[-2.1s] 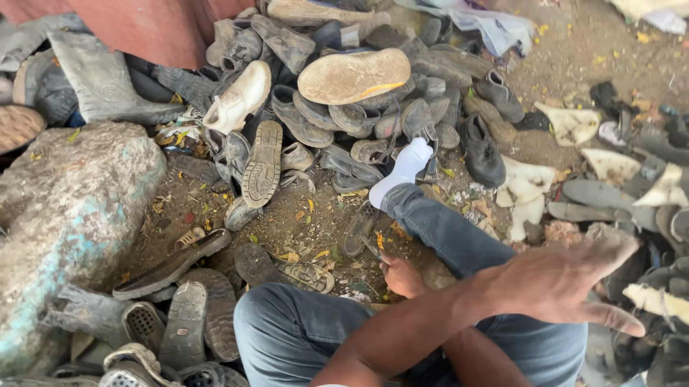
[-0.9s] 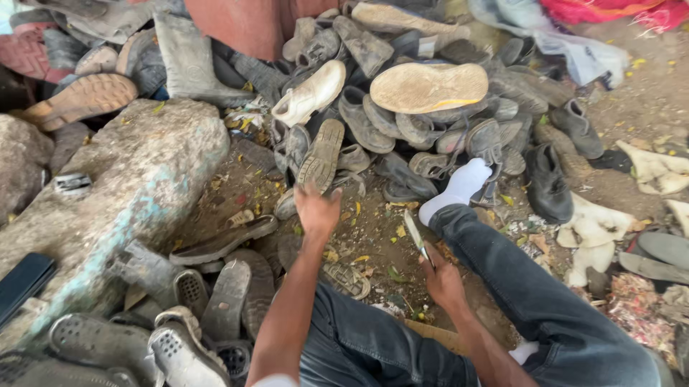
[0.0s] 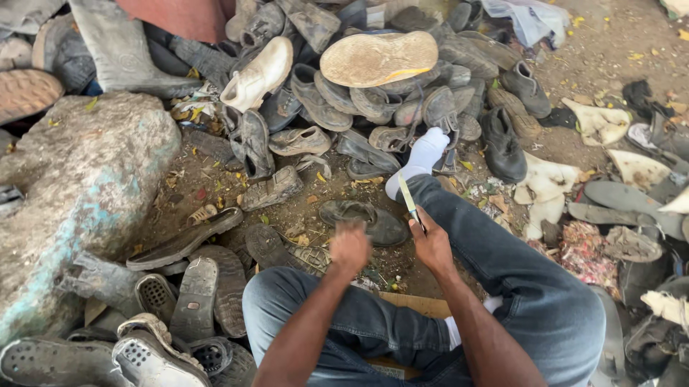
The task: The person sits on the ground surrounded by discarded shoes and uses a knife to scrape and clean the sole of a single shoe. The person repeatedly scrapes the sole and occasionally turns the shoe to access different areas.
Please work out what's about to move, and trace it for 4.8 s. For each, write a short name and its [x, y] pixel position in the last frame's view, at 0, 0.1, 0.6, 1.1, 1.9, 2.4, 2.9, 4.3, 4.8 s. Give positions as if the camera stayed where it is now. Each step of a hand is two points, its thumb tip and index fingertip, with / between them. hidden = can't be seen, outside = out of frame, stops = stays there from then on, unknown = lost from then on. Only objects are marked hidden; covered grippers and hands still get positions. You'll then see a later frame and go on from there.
knife: [409, 202] [405, 195] [400, 196] [392, 215] [396, 217] [402, 224] [394, 227] [382, 253] [383, 253]
dark olive shoe with tan treaded sole: [366, 221] [366, 220] [369, 203] [373, 207] [377, 206] [381, 205] [380, 205] [385, 207] [379, 211]
left hand: [370, 237]/[363, 230] [356, 224]/[355, 215] [372, 208]/[369, 205] [382, 222]/[377, 214] [387, 222]/[381, 208] [389, 220]/[383, 209] [384, 217]/[381, 209] [387, 206]/[384, 198] [365, 233]/[379, 228]
right hand: [412, 221]/[416, 207] [411, 217]/[413, 204] [407, 216]/[408, 205] [398, 227]/[397, 212] [410, 244]/[407, 219] [411, 243]/[409, 222] [400, 238]/[394, 238] [382, 260]/[381, 255] [380, 260]/[377, 262]

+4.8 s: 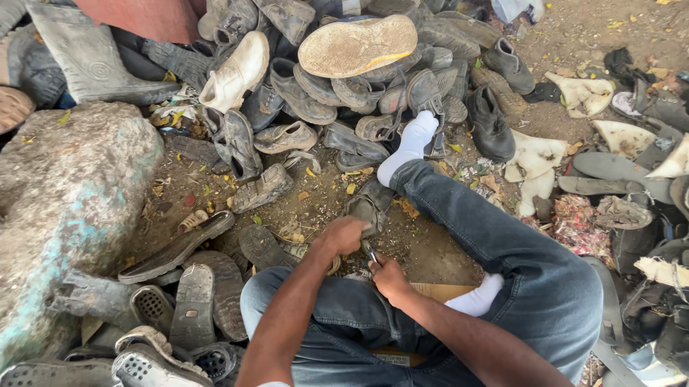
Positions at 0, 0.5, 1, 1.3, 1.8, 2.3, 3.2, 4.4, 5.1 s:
knife: [372, 255] [371, 255] [372, 248] [396, 240] [389, 242] [387, 267] [394, 263] [392, 253] [389, 223]
dark olive shoe with tan treaded sole: [366, 213] [366, 209] [363, 207] [376, 210] [379, 215] [382, 217] [391, 215] [399, 212] [346, 217]
left hand: [353, 237]/[367, 230] [350, 244]/[362, 235] [367, 228]/[367, 226] [387, 223]/[387, 222] [387, 217]/[381, 213] [391, 215]/[386, 214] [393, 205]/[393, 205] [377, 221]/[387, 222] [381, 209]/[376, 206]
right hand: [370, 262]/[367, 264] [369, 262]/[367, 255] [371, 253]/[369, 252] [391, 245]/[390, 242] [389, 246]/[389, 246] [387, 270]/[389, 265] [386, 269]/[387, 268] [387, 264]/[386, 265] [385, 227]/[385, 224]

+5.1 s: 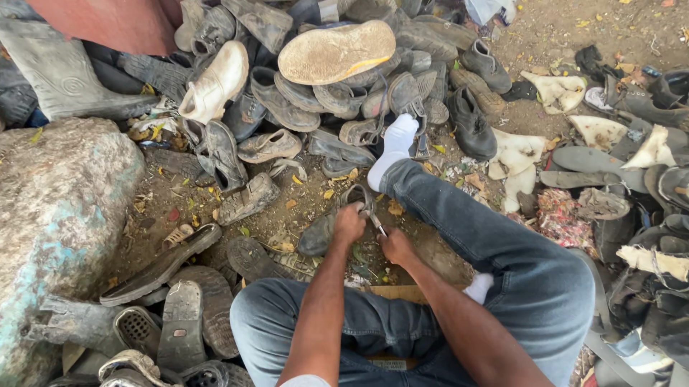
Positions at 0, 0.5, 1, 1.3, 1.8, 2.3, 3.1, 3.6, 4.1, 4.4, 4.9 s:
knife: [378, 226] [374, 236] [364, 235] [361, 242] [358, 240] [357, 252] [370, 230] [366, 237] [363, 259] [363, 272] [355, 269]
dark olive shoe with tan treaded sole: [335, 223] [331, 223] [329, 223] [332, 220] [335, 219] [339, 208] [346, 214] [345, 222] [351, 224] stops
left hand: [369, 213]/[364, 209] [362, 204]/[357, 203] [354, 201]/[353, 200] [344, 197]/[341, 195] [332, 193]/[331, 192] [336, 202]/[324, 193] [367, 220]/[359, 220] [360, 220]/[356, 223] [357, 217]/[352, 225] [356, 215]/[354, 221] [341, 206]/[342, 209]
right hand: [374, 230]/[374, 228] [375, 243]/[373, 235] [366, 251]/[366, 249] [363, 253]/[364, 252] [363, 258]/[365, 255] [360, 265]/[360, 260] [365, 233]/[364, 225] [370, 248]/[371, 248] [363, 274]/[363, 273] [363, 284]/[366, 281] [351, 283]/[353, 287]

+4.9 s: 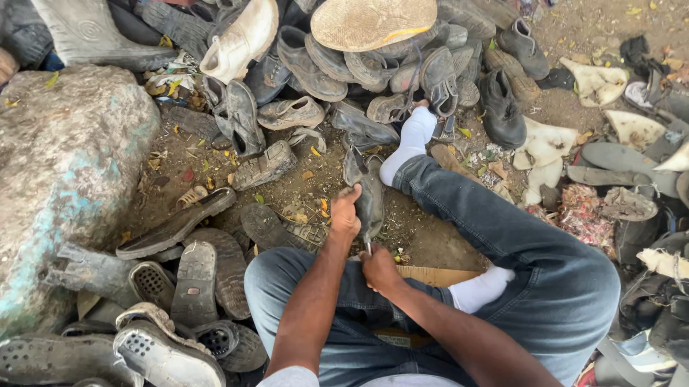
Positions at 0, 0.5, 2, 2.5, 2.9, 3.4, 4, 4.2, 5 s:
knife: [368, 246] [357, 242] [369, 227] [371, 242] [377, 233] [384, 222] [376, 238] [375, 236] [396, 205]
dark olive shoe with tan treaded sole: [368, 202] [367, 195] [373, 190] [371, 194] [371, 194] [371, 194] [371, 194] [371, 194] [354, 201]
dark olive shoe upper: hidden [342, 175] [328, 190] [314, 203] [313, 210] [346, 174] [304, 162] [630, 157] hidden
left hand: [360, 181]/[360, 185] [340, 177]/[345, 175] [348, 206]/[339, 218] [341, 211]/[339, 223] [319, 208]/[320, 212] [361, 195]/[352, 203] [347, 183]/[333, 191] [548, 255]/[527, 248] [340, 205]/[343, 215]
right hand: [363, 259]/[364, 263] [351, 254]/[349, 256] [376, 235]/[372, 221] [387, 251]/[380, 240] [397, 264]/[382, 239] [392, 236]/[389, 228] [379, 247]/[375, 236] [380, 245]/[376, 231] [409, 223]/[411, 213]

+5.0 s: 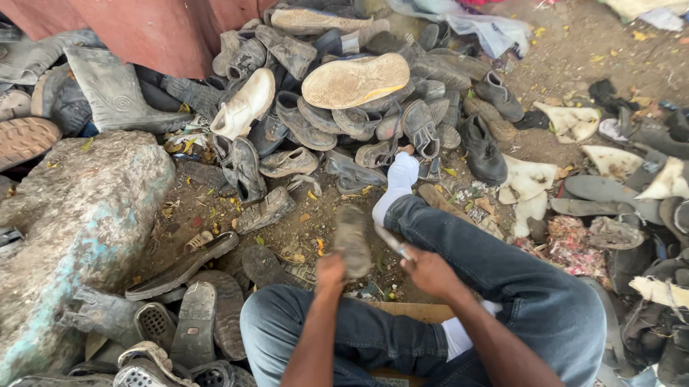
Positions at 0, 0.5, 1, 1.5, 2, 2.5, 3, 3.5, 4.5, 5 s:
knife: [392, 243] [429, 191] [446, 145] [523, 141] [401, 218] [429, 214] [406, 220] [392, 242] [387, 251] [387, 265]
small dark sandal with pink patch: hidden hidden [428, 164] [465, 164] [351, 216] [352, 229] [357, 236] [366, 230] stops
gray lace-up shoe: [421, 128] [421, 128] [421, 128] [434, 131] [420, 143] stops
left hand: [340, 246]/[343, 256] [308, 229]/[305, 219] [359, 246]/[350, 235] [366, 243]/[358, 232] [345, 214]/[340, 214] [346, 241]/[321, 237] [352, 232]/[341, 224] [381, 222]/[368, 230] [376, 222]/[371, 230] [372, 218]/[368, 223]
right hand: [404, 261]/[407, 250] [422, 215]/[430, 213] [431, 165]/[442, 168] [487, 160]/[506, 165] [377, 233]/[390, 236] [412, 238]/[418, 246] [397, 243]/[401, 251] [398, 259]/[401, 264] [390, 269]/[393, 269] [393, 279]/[390, 269]

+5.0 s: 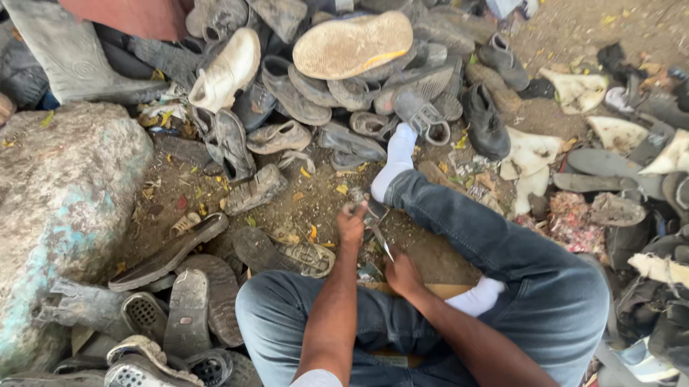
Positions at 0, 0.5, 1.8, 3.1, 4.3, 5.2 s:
knife: [383, 243] [380, 261] [371, 226] [370, 232] [390, 217] [379, 222]
left hand: [368, 196]/[364, 201] [326, 187]/[327, 192] [358, 207]/[344, 201] [445, 231]/[446, 208] [372, 225]/[377, 216] [371, 227]/[370, 223]
right hand: [389, 257]/[386, 247] [383, 269]/[382, 259] [378, 236]/[383, 243] [379, 258]/[388, 259] [398, 235]/[405, 236] [381, 229]/[380, 219]

